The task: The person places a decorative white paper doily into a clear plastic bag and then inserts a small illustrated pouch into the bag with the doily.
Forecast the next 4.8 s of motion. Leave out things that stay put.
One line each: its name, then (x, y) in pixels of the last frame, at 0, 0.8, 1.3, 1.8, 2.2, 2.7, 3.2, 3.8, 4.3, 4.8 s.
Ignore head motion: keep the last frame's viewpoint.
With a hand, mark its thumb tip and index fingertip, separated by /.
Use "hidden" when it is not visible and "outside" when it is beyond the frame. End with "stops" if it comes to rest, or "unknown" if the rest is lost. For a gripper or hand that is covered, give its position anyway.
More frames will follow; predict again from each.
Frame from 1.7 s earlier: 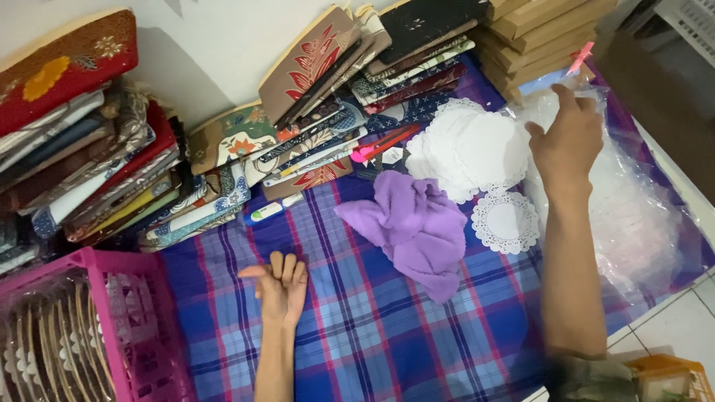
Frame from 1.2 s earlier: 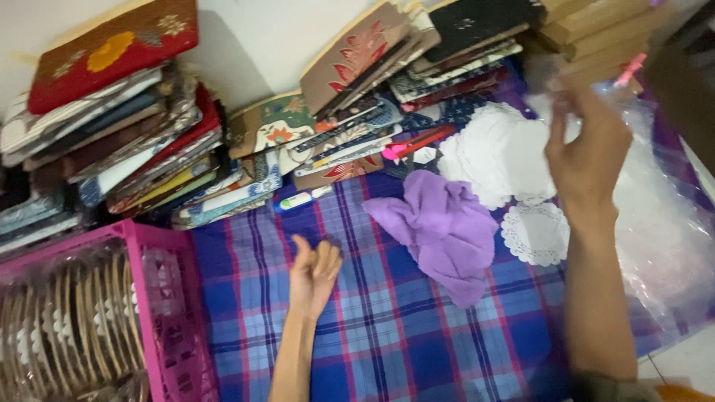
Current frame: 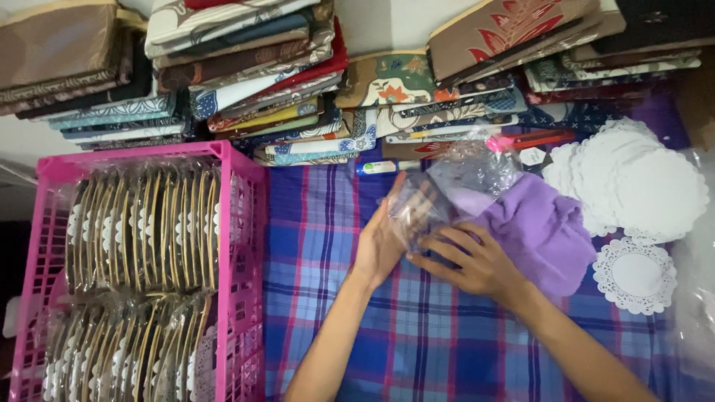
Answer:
clear plastic bag: (449, 192) (424, 236) (422, 263) (444, 265) (448, 263) (446, 262) (436, 260) stops
white paper doily: (661, 192) (661, 192) (661, 192) (661, 192) (637, 179) (538, 184) (443, 209) (449, 225) stops
left hand: (383, 197)/(401, 170) (388, 208)/(404, 180) (417, 219)/(427, 202) (430, 223)/(441, 201) (435, 225)/(441, 190) (426, 222)/(438, 191) (430, 234)/(416, 176) (438, 240)/(436, 189) (428, 225)/(438, 198) (424, 225)/(427, 196)
right hand: (431, 267)/(417, 255) (450, 295)/(449, 242) (445, 223)/(455, 189) (484, 200)/(487, 170) (610, 207)/(661, 147) (527, 209)/(539, 216) (464, 227)/(469, 170) (464, 209)/(473, 196) (470, 207)/(478, 193) (470, 202)/(482, 180)

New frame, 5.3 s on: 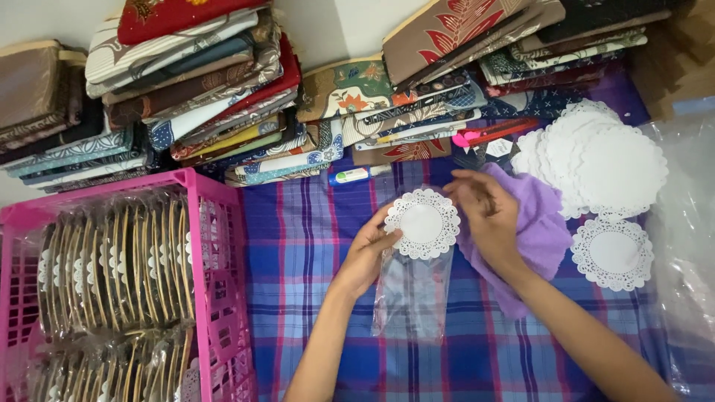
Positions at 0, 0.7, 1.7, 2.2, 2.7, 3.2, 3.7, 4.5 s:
left hand: (398, 231)/(400, 199) (405, 232)/(409, 196) (390, 224)/(386, 189) (392, 225)/(390, 191) stops
right hand: (457, 188)/(455, 174) (445, 207)/(458, 175) (456, 191)/(455, 175) (445, 202)/(458, 179) (466, 187)/(458, 173) (455, 192)/(462, 167) (452, 198)/(466, 167) (462, 191)/(458, 170)

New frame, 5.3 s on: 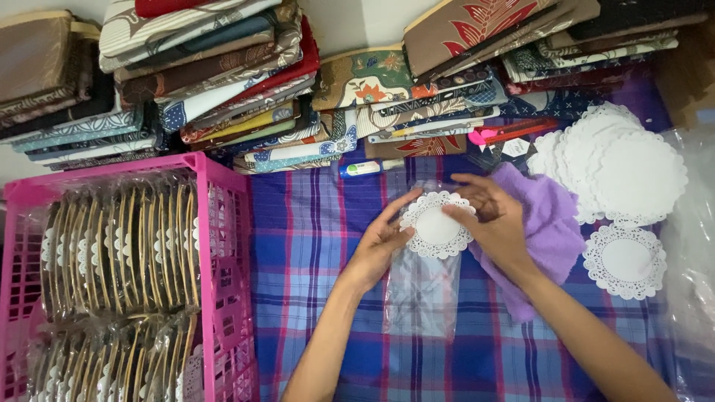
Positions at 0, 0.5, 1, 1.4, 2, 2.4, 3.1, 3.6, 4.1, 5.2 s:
clear plastic bag: (423, 264) (422, 262) (423, 276) (419, 275) (415, 272) (417, 264) (426, 250) (431, 241) (434, 236) (450, 196)
white paper doily: (437, 224) (503, 164) (474, 178) (464, 187) (441, 218) (440, 216) (447, 213) (450, 219) (447, 226) (465, 187)
left hand: (415, 230)/(415, 186) (422, 239)/(419, 205) (431, 246)/(436, 207) (425, 239)/(428, 204) (420, 240)/(420, 206) (424, 240)/(420, 196) (422, 249)/(422, 206) (420, 238)/(427, 211) (417, 237)/(425, 211) (365, 195)/(387, 169)
right hand: (441, 213)/(455, 175) (539, 158)/(539, 151) (507, 167)/(501, 147) (455, 218)/(485, 152) (453, 214)/(461, 201) (464, 199)/(465, 204) (461, 209)/(471, 200) (456, 221)/(465, 198) (456, 222)/(470, 211) (488, 179)/(501, 184)

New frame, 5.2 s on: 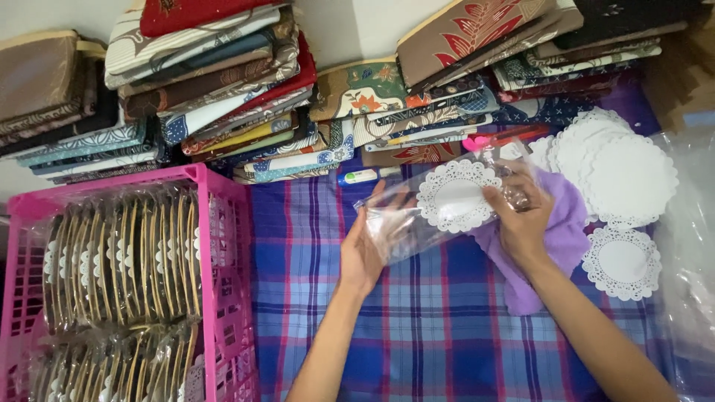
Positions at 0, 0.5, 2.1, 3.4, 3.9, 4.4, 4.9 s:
clear plastic bag: (445, 204) (440, 206) (444, 231) (437, 239) (419, 246) (427, 263) (427, 263)
white paper doily: (459, 195) (443, 204) (454, 227) (436, 251) (420, 256) (419, 263) (419, 263)
green and brown floral pouch: (357, 90) (357, 90) (357, 90) (357, 90) (357, 90) (357, 90) (364, 105)
left hand: (362, 205)/(383, 179) (402, 230)/(398, 196) outside (412, 245)/(409, 214) (399, 232)/(360, 170) (343, 197)/(374, 181) (346, 194)/(383, 186)
right hand: (481, 188)/(494, 192) (471, 206)/(482, 201) (482, 195)/(487, 202) (479, 202)/(482, 152) (463, 196)/(469, 161) (370, 166)/(369, 113) (380, 120)/(379, 140)

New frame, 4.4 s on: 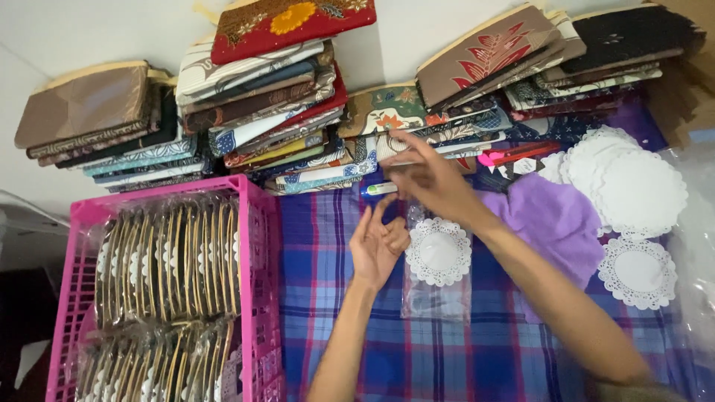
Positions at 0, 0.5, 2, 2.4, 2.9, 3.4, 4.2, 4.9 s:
green and brown floral pouch: (381, 111) (386, 123) (414, 211) (416, 213) (416, 215) (400, 247) (396, 241) (399, 246)
purple cloth: (550, 229) (550, 229) (550, 229) (550, 229) (510, 243) (372, 195) (391, 183) (399, 200)
pouch bunch topped by brown pouch with red leaf: (494, 58) (494, 58) (480, 66) (417, 98) (411, 95) stops
left hand: (365, 207)/(394, 192) (368, 204)/(401, 196) (359, 218)/(399, 201) (359, 218)/(404, 201) (367, 237)/(408, 212) (371, 223)/(390, 213) (364, 228)/(392, 229) (391, 232)/(395, 220)
right hand: (391, 177)/(390, 130) (400, 136)/(399, 154) (480, 87)/(497, 42) (442, 118)/(443, 84) (562, 280)/(495, 215) (400, 227)/(387, 184) (424, 230)/(397, 205) (444, 237)/(399, 214)

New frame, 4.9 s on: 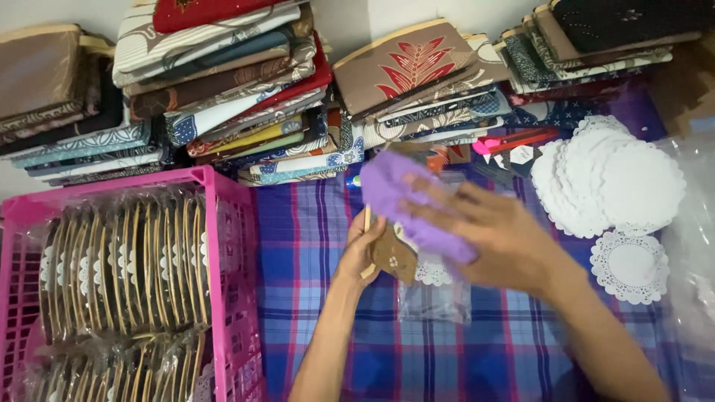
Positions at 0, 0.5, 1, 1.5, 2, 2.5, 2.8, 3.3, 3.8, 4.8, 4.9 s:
green and brown floral pouch: (391, 237) (393, 230) (390, 235) (393, 234) (394, 244) (412, 196) (406, 229) (401, 199) (417, 234) (380, 195) (374, 196)
purple cloth: (411, 203) (436, 192) (446, 196) (450, 191) (418, 210) (400, 258) (410, 193) (397, 266) (489, 221) (454, 255) (474, 264)
left hand: (383, 222)/(387, 208) (390, 221)/(393, 184) (391, 222)/(394, 182) (392, 221)/(391, 186) (383, 232)/(383, 197) (369, 216)/(392, 207) (384, 227)/(400, 212) (352, 223)/(382, 233) (394, 237)/(393, 247) (380, 216)/(382, 205) (377, 212)/(379, 193)
right hand: (446, 232)/(401, 210) (447, 222)/(423, 185) (457, 236)/(414, 193) (448, 220)/(416, 192) (423, 237)/(415, 216) (439, 284)/(380, 261) (445, 233)/(424, 175) (444, 293)/(385, 266) (493, 229)/(506, 141) (474, 232)/(482, 204) (493, 233)/(492, 202)

